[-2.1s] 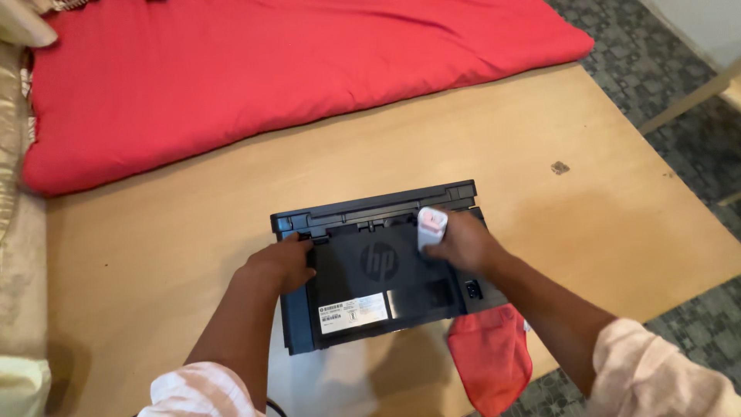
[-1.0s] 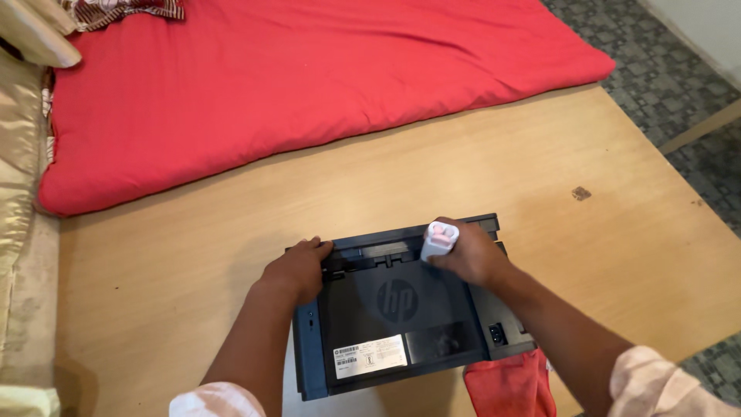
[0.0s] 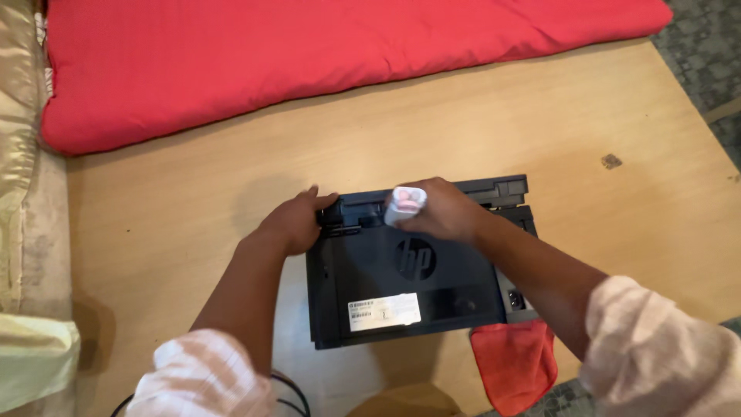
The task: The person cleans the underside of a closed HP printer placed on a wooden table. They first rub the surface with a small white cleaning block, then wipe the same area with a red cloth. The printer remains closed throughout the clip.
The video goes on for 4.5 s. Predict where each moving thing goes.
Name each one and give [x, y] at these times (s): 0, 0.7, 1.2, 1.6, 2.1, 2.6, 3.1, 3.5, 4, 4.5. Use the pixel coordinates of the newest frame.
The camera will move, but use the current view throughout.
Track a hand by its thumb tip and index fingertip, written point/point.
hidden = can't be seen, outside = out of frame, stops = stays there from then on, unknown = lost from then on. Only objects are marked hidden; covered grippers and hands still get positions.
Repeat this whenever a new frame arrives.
small white and pink cleaning block: [405, 205] [375, 216] [352, 214] [343, 205] [374, 205] [379, 210] [334, 220] [335, 214] [372, 204] [361, 217]
black HP printer: [420, 262] [431, 264] [432, 264] [430, 262] [432, 262] [429, 263] [435, 263] [433, 265] [431, 265] [436, 271]
left hand: [308, 226]/[336, 195] [299, 229]/[317, 194] [302, 220]/[322, 195] [297, 227]/[319, 202] [293, 224]/[319, 197] [289, 225]/[318, 197] [292, 222]/[320, 198] [299, 222]/[321, 206] [299, 223]/[321, 202] [299, 229]/[324, 203]
right hand: [397, 227]/[388, 207] [374, 239]/[373, 222] [356, 238]/[360, 218] [343, 232]/[347, 211] [373, 233]/[377, 213] [370, 233]/[359, 220] [338, 243]/[343, 230] [343, 236]/[340, 218] [376, 233]/[377, 212] [377, 239]/[375, 214]

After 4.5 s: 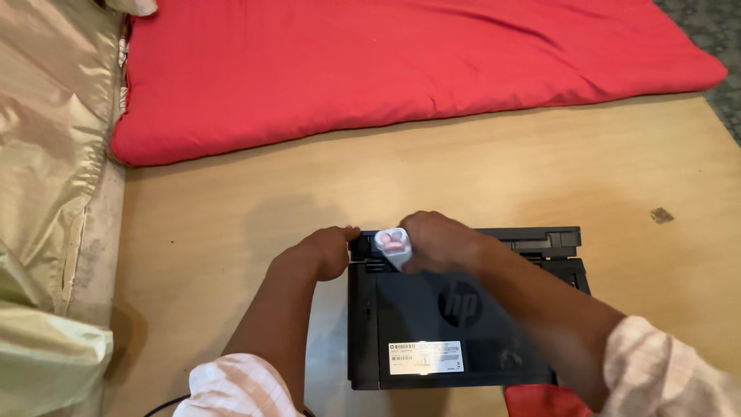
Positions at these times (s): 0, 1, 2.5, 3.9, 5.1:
small white and pink cleaning block: [394, 247] [389, 246] [368, 238] [388, 258] [384, 255]
right hand: [409, 271]/[408, 244] [388, 273]/[390, 252] [377, 267]/[380, 245] [386, 279]/[380, 263] [384, 275]/[378, 257]

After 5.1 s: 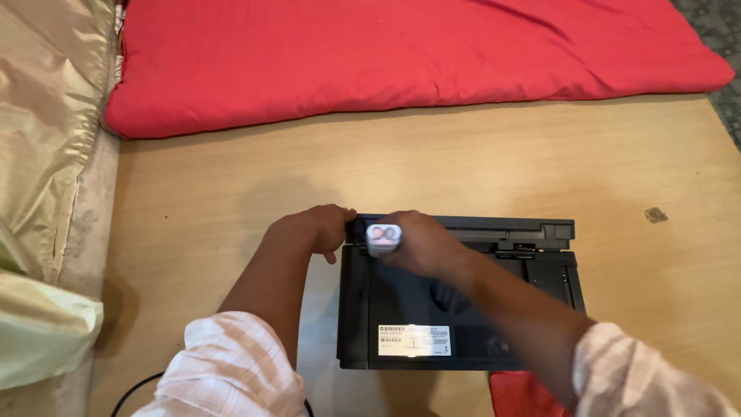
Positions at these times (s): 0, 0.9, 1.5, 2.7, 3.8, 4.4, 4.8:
small white and pink cleaning block: [383, 239] [447, 234] [455, 228] [455, 231] [409, 229] [408, 229] [456, 220]
black HP printer: [460, 293] [451, 285] stops
left hand: [325, 231]/[352, 212] [347, 311]/[350, 205] [346, 308]/[352, 212] [340, 304]/[376, 212] [341, 304]/[375, 212] [342, 301]/[375, 212] [377, 262]/[411, 236]
right hand: [381, 259]/[377, 241] [442, 246]/[430, 214] [445, 238]/[435, 216] [447, 248]/[438, 227] [412, 243]/[406, 228] [415, 240]/[407, 229] [458, 246]/[460, 228]

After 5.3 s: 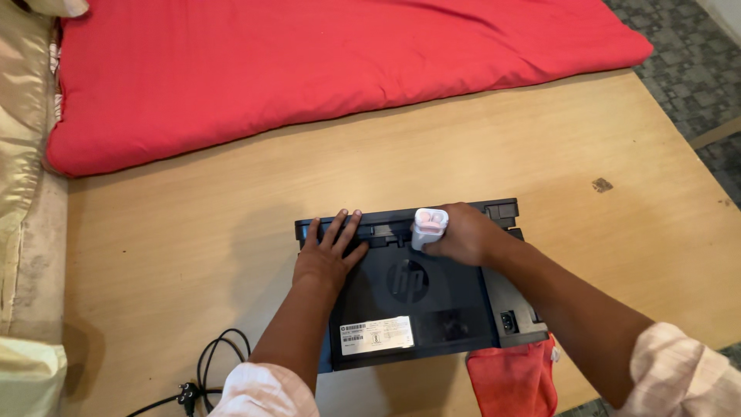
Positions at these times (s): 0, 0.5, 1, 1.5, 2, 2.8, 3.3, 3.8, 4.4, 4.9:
small white and pink cleaning block: [428, 228] [401, 232] [474, 225] [445, 229] [525, 224] [526, 219] [497, 221] [516, 269] [529, 224] [536, 229]
left hand: [331, 275]/[366, 243] [336, 274]/[367, 244] [328, 279]/[368, 243] [338, 271]/[371, 236] [325, 278]/[346, 228] [325, 298]/[348, 227] [326, 290]/[346, 224] [328, 292]/[344, 226] [414, 288]/[431, 240] [437, 295]/[445, 251]
right hand: [427, 252]/[419, 231] [401, 251]/[386, 234] [473, 244]/[457, 225] [443, 249]/[430, 230] [513, 242]/[506, 220] [518, 238]/[507, 219] [489, 245]/[475, 226] [520, 291]/[497, 273] [522, 246]/[515, 229] [523, 258]/[519, 240]

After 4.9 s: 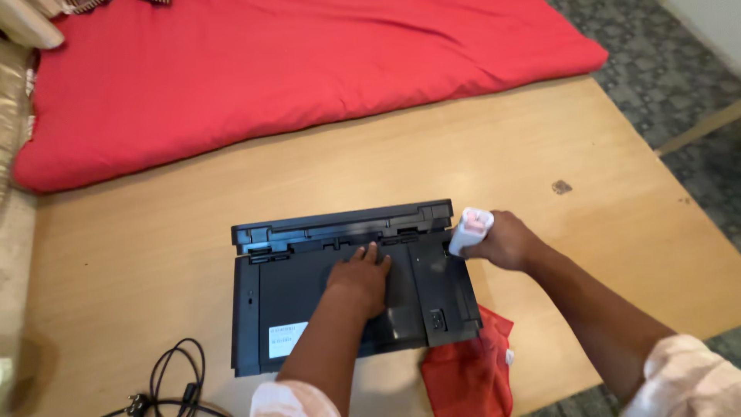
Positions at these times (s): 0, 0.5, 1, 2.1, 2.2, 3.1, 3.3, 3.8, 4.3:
small white and pink cleaning block: [470, 231] [466, 273] [469, 265] [437, 291] [442, 272] [444, 301] [460, 304] [462, 316] [425, 336]
black HP printer: [351, 288] [343, 291] [341, 283] [341, 280] [343, 279] [338, 279] [333, 275] [341, 271] [338, 278]
left hand: [374, 298]/[386, 255] [368, 294]/[383, 254] [366, 288]/[381, 250] [366, 285]/[384, 250] [367, 283]/[384, 249] [364, 287]/[382, 251] [356, 311]/[372, 263] [351, 315]/[371, 274] [351, 317]/[369, 280]
right hand: [458, 259]/[457, 242] [464, 299]/[459, 281] [463, 293]/[452, 274] [445, 317]/[440, 302] [440, 305]/[429, 286] [443, 330]/[426, 311] [456, 328]/[440, 305] [457, 338]/[438, 310] [426, 355]/[407, 328]

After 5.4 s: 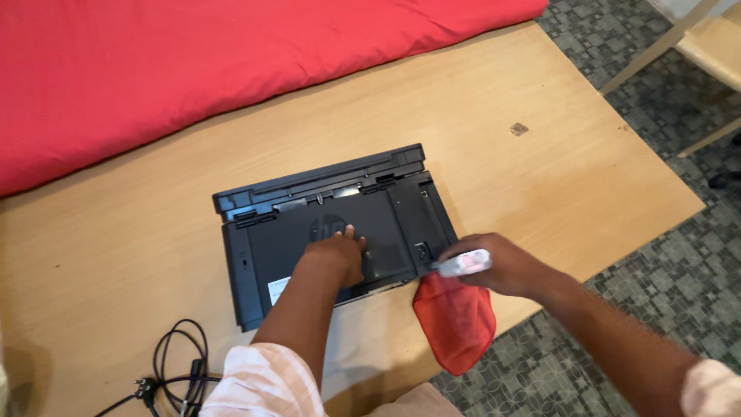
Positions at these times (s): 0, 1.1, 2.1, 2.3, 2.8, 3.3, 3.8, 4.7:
small white and pink cleaning block: [464, 263] [407, 279] [345, 309] [323, 314] [398, 281] [366, 300] [355, 304] [317, 323]
left hand: [352, 278]/[363, 240] [287, 283]/[310, 249] [278, 291]/[310, 257] [280, 293]/[310, 255] [278, 297]/[312, 255] [267, 348]/[282, 286] [258, 356]/[266, 292] [222, 319]/[254, 297]
right hand: [460, 284]/[439, 263] [400, 299]/[386, 279] [341, 331]/[325, 308] [323, 332]/[305, 309] [394, 303]/[379, 284] [357, 321]/[343, 299] [349, 318]/[334, 296] [320, 332]/[306, 311]

